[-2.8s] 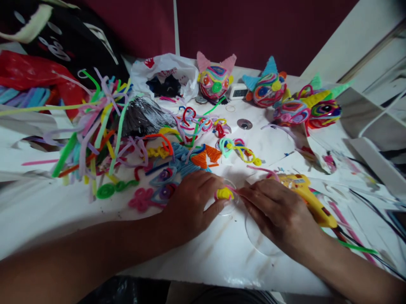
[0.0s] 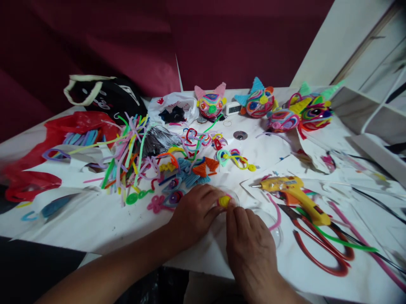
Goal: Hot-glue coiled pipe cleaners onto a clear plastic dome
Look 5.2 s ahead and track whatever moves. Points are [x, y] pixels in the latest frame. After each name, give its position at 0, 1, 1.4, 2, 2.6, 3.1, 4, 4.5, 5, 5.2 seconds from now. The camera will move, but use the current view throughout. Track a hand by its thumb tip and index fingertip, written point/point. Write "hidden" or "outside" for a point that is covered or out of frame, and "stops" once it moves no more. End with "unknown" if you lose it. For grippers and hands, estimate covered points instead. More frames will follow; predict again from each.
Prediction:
pink pipe cleaner: [233, 208] [230, 204] [230, 205] [230, 205] [228, 204] [227, 202] [231, 201] stops
left hand: [226, 206]/[229, 198] [226, 208]/[227, 204] [222, 207]/[227, 204] [224, 209]/[228, 202] [222, 204]/[227, 199] [221, 202]/[224, 196] [221, 203]/[226, 193] [220, 203]/[227, 194] [222, 205]/[226, 194] [217, 205]/[226, 195]
right hand: [237, 224]/[225, 211] [235, 223]/[224, 212] [236, 222]/[228, 210] [231, 220]/[224, 220] [230, 218]/[223, 217] [232, 214]/[224, 211] [235, 208]/[232, 210] [231, 209]/[229, 215] [232, 218]/[228, 211] [230, 217]/[226, 211]

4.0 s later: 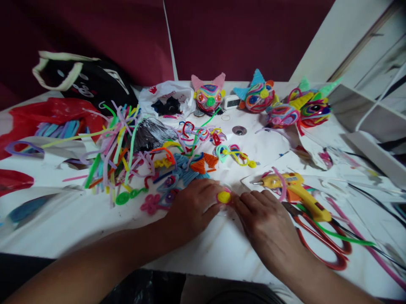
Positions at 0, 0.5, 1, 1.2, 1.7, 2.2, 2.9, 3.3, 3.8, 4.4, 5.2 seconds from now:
pink pipe cleaner: [233, 199] [232, 200] [232, 202] [232, 202] [232, 198] [232, 198] [232, 192] [234, 191] [233, 194] [234, 197] [232, 200]
left hand: [223, 202]/[228, 192] [222, 202]/[229, 192] [224, 204]/[228, 193] [219, 204]/[228, 193] [219, 199]/[223, 192] [220, 198]/[231, 189] [218, 192]/[226, 187] [219, 202]/[227, 188] [220, 202]/[228, 191] [223, 210]/[233, 196] [225, 212]/[231, 197]
right hand: [238, 207]/[234, 209] [235, 208]/[231, 214] [236, 218]/[230, 210] [233, 217]/[228, 210] [237, 205]/[233, 204] [235, 207]/[231, 202] [234, 203]/[233, 200] [238, 202]/[234, 194] [235, 208]/[234, 206] [239, 207]/[235, 205] [235, 217]/[229, 214]

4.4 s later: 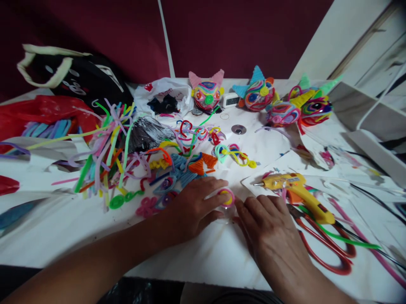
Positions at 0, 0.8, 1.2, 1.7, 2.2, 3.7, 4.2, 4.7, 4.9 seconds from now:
yellow hot glue gun: [298, 188] [298, 188] [298, 188] [298, 188] [298, 188] hidden hidden [304, 246] [295, 248]
clear dome with yellow coil: [226, 203] [225, 208] [221, 209] [221, 211] [220, 210] [222, 202] stops
pink pipe cleaner: [234, 199] [232, 203] [228, 201] [229, 203] [228, 202] [247, 188] stops
left hand: [223, 214]/[233, 199] [225, 216]/[231, 200] [220, 212]/[230, 200] [224, 215]/[231, 203] [222, 220]/[229, 202] [225, 211]/[226, 192] stops
right hand: [239, 211]/[235, 209] [235, 221]/[229, 218] [236, 215]/[229, 207] [241, 221]/[233, 208] [233, 220]/[228, 219] unknown

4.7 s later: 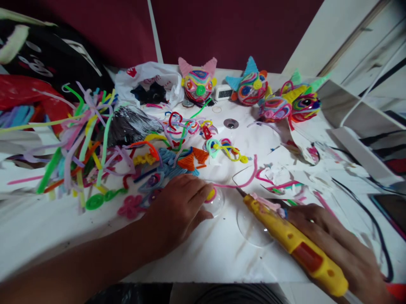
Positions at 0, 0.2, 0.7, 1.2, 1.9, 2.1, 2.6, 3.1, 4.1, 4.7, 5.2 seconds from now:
yellow hot glue gun: [293, 241] [285, 244] [265, 227] [259, 216] [260, 217] [262, 219] [264, 229] [267, 239] [264, 222] [259, 212] [301, 206]
right hand: [306, 251]/[287, 223] [307, 253]/[284, 220] [269, 237]/[259, 222] [261, 226]/[256, 216] [266, 229]/[261, 218] [267, 232]/[262, 221] [272, 237]/[263, 228] [267, 247]/[262, 239] [270, 231]/[262, 221] [261, 226]/[259, 215] [292, 224]/[284, 205]

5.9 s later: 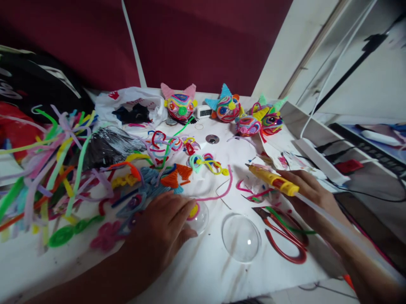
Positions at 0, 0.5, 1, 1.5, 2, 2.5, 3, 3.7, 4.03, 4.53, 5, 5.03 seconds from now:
yellow hot glue gun: [274, 180] [263, 182] [263, 187] [264, 187] [267, 187] [264, 186] [264, 186] [267, 187] [265, 186] [290, 174] [286, 176] [285, 177]
right hand: [284, 192]/[277, 174] [279, 190]/[266, 176] [284, 208]/[271, 191] [263, 173]/[262, 176] [298, 168]/[300, 170] [266, 176]/[263, 179] [265, 174]/[268, 179] [318, 180]/[311, 178] [280, 195]/[273, 189] [304, 187]/[297, 179] unknown

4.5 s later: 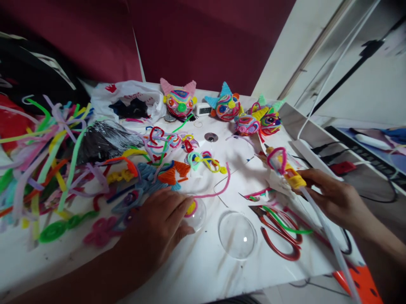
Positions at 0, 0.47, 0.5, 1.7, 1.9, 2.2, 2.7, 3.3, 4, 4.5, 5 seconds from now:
yellow hot glue gun: [287, 173] [283, 176] [282, 176] [253, 191] stops
clear dome with yellow coil: [193, 214] [193, 214] [193, 214] [191, 216] [191, 215] [191, 215] [192, 215] [191, 217] [190, 222] stops
pink pipe cleaner: [215, 194] [215, 194] [215, 194] [215, 194] [200, 196] [202, 199] [202, 203] [201, 208] [199, 213] stops
left hand: [194, 220]/[196, 203] [195, 225]/[196, 204] [195, 225]/[196, 204] [193, 220]/[193, 198] [192, 220]/[192, 197] [194, 220]/[190, 198] [193, 220]/[197, 205] [193, 221]/[196, 209] [189, 224]/[196, 216] [191, 223]/[199, 212] [191, 225]/[197, 212]

